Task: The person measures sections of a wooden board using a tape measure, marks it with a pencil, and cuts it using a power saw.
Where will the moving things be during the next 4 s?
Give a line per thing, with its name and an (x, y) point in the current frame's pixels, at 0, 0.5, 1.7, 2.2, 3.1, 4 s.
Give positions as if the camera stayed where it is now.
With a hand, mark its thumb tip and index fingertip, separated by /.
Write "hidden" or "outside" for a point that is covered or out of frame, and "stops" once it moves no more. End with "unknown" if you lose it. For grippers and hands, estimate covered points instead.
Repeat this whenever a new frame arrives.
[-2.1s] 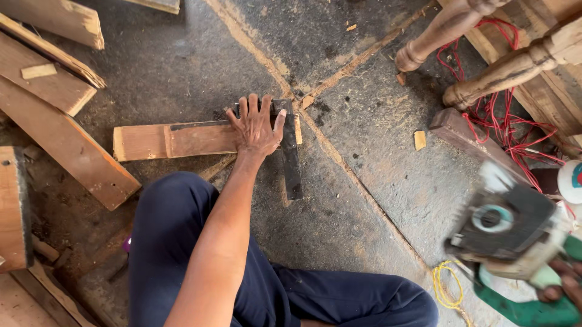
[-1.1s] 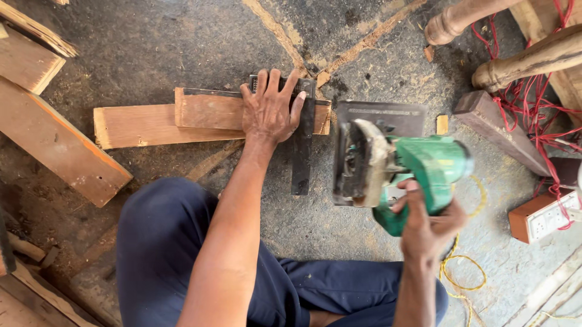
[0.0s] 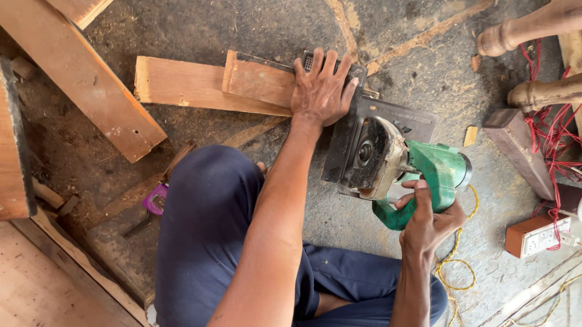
green power saw: (405, 165) (400, 162) (469, 205) (476, 221) (492, 215) (492, 215)
short wooden board with dark edge: (282, 86) (280, 85) (296, 76) (292, 97) (360, 106) (378, 107)
black metal try square: (346, 114) (345, 120) (345, 117) (345, 125) (371, 191) (371, 191)
left hand: (350, 82)/(346, 54) (347, 82)/(344, 57) (373, 81)/(370, 53) (365, 103)/(349, 67) (357, 145)/(388, 84) (353, 148)/(340, 113)
right hand: (423, 181)/(420, 178) (421, 175)/(416, 175) (460, 236)/(458, 231) (468, 257)/(469, 246) (423, 119)/(421, 103) (438, 165)/(444, 165)

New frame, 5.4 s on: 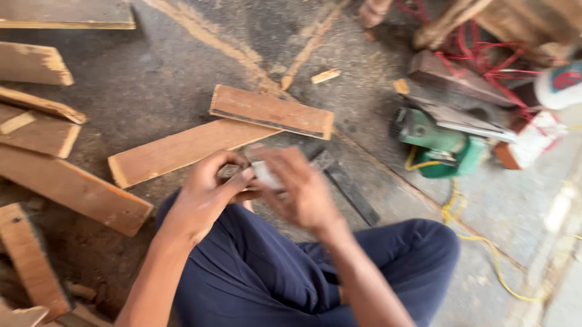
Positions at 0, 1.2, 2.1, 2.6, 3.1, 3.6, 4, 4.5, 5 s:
purple tape measure: (255, 174) (346, 140) (323, 143) (322, 139) (325, 138) (310, 134) (307, 133) (311, 131) (307, 134)
left hand: (244, 169)/(244, 163) (214, 116)/(211, 115) (295, 168)/(286, 131) (301, 175)/(295, 135) (287, 171)/(295, 132) (295, 162)/(284, 126) (295, 162)/(283, 125) (281, 167)/(290, 129) (295, 154)/(294, 128)
right hand: (269, 187)/(272, 155) (331, 137)/(335, 135) (312, 141)/(317, 141) (311, 137)/(316, 137) (312, 138)/(316, 138) (300, 132)/(305, 132) (299, 135)/(303, 133) (299, 132)/(307, 129) (309, 137)/(318, 126)

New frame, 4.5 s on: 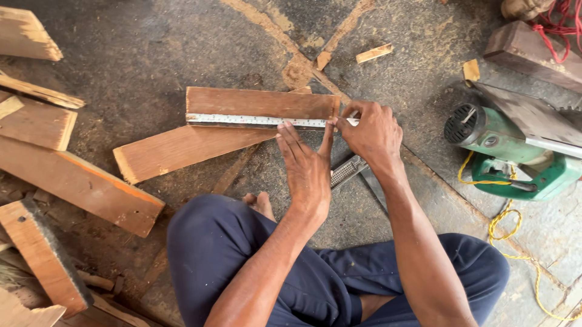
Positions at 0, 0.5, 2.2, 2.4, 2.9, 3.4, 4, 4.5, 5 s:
purple tape measure: (353, 122) (337, 126) (341, 121) (344, 121) (349, 119) (346, 119) (345, 120) stops
short pencil: hidden hidden (418, 153) (352, 97) (341, 108) (336, 109) (337, 107) (342, 102) (350, 104)
left hand: (310, 164)/(326, 118) (329, 151)/(332, 119) (310, 175)/(324, 121) (299, 158)/(325, 116) (300, 159)/(325, 111) (300, 161)/(326, 111) (302, 161)/(326, 112) stops
right hand: (336, 121)/(346, 116) (352, 135)/(364, 118) (425, 170)/(442, 174) (354, 99)/(346, 91) (333, 111)/(327, 108) (332, 113)/(326, 111) (333, 108)/(328, 108) (338, 104)/(331, 103) (352, 128)/(343, 108)

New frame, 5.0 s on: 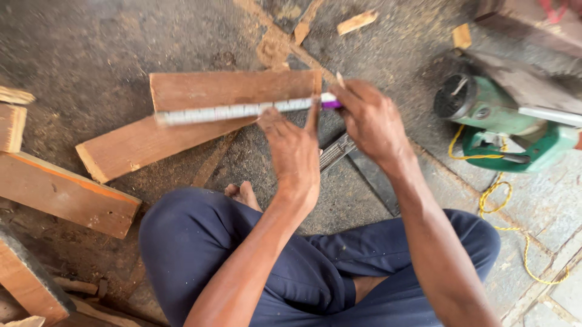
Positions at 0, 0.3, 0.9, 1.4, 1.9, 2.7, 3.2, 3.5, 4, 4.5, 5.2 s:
green power saw: (511, 113) (511, 113) (511, 113) (511, 113) (511, 113) (511, 113) (511, 113) (511, 113) (503, 116) (511, 98) (384, 128)
short wooden board with dark edge: (236, 93) (236, 93) (254, 90) (256, 91) (248, 99) (253, 94) (250, 95) (252, 100) (246, 107) (252, 105) (255, 110)
black metal try square: (356, 158) (356, 158) (356, 158) (365, 151) (322, 66) (309, 81) (305, 82) (295, 91) (289, 99) (296, 97) (305, 98)
purple tape measure: (332, 101) (337, 148) (428, 176) stops
short pencil: (341, 82) (350, 133) (396, 168) (398, 153) (343, 97) (330, 75) (351, 149) (363, 190) stops
left hand: (297, 144)/(308, 95) (313, 163)/(309, 153) (297, 113)/(284, 63) (286, 64)/(272, 72) (283, 64)/(264, 30) (291, 62)/(270, 41) (286, 60)/(265, 44) (271, 55)/(250, 58) (275, 70)/(256, 53) (276, 63)/(254, 51) (278, 67)/(265, 54)
right hand: (345, 108)/(334, 87) (358, 164)/(349, 143) (390, 196)/(406, 179) (383, 191)/(396, 164) (313, 123)/(345, 95) (344, 78)/(341, 70) (346, 133)/(350, 145) (457, 179)/(437, 173) (493, 140)/(495, 140) (536, 125)/(544, 108) (400, 149)/(402, 132)

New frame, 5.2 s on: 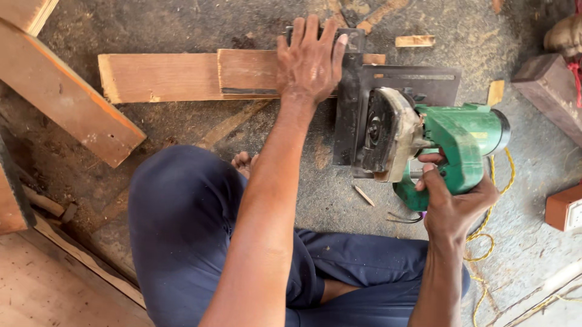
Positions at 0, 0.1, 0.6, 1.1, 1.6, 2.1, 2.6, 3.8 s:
green power saw: (427, 136) (425, 132) (417, 132) (419, 123) (430, 82) (475, 94) (484, 172) (482, 146)
short wooden board with dark edge: (296, 73) (295, 70) (296, 72) (294, 69) (295, 65) (291, 67) (281, 65) (282, 57)
black metal try square: (349, 82) (350, 80) (351, 83) (353, 81) (353, 80) (346, 74) (331, 81) (330, 177)
purple tape measure: (424, 214) (424, 214) (424, 214) (424, 214) (424, 214) (424, 214) (424, 214) (398, 217)
left hand: (338, 39)/(329, 20) (339, 38)/(329, 19) (338, 37)/(331, 19) (339, 35)/(330, 18) (340, 32)/(330, 22) (332, 31)/(326, 18) (355, 40)/(339, 23) (359, 208)/(360, 186)
right hand: (430, 163)/(438, 149) (431, 154)/(441, 144) (443, 142)/(442, 144) (445, 132)/(441, 144) (461, 88)/(477, 96) (553, 115)/(531, 110) (480, 204)/(477, 196) (394, 222)/(424, 211)

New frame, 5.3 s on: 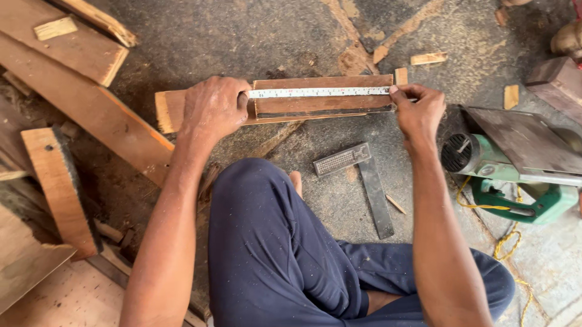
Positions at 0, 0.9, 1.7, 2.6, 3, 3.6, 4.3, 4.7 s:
purple tape measure: (238, 97) (238, 104) (242, 108) (240, 109) (241, 109) (229, 131) (246, 108) (246, 107)
short pencil: (396, 203) (409, 176) (356, 94) (349, 101) (350, 102) (432, 196) (325, 78) (326, 75)
left hand: (245, 96)/(248, 95) (243, 105)/(244, 104) (246, 103)/(246, 106) (248, 104)/(248, 104) (248, 105)/(247, 107) (248, 119)/(246, 114) (254, 108)/(255, 106) (256, 106)/(256, 106)
right hand: (393, 92)/(397, 91) (405, 177)/(409, 166) (341, 91)/(338, 89) (340, 96)/(336, 95) (341, 97)/(336, 98) (412, 199)/(416, 189) (320, 94)/(320, 92) (321, 93)/(323, 92)

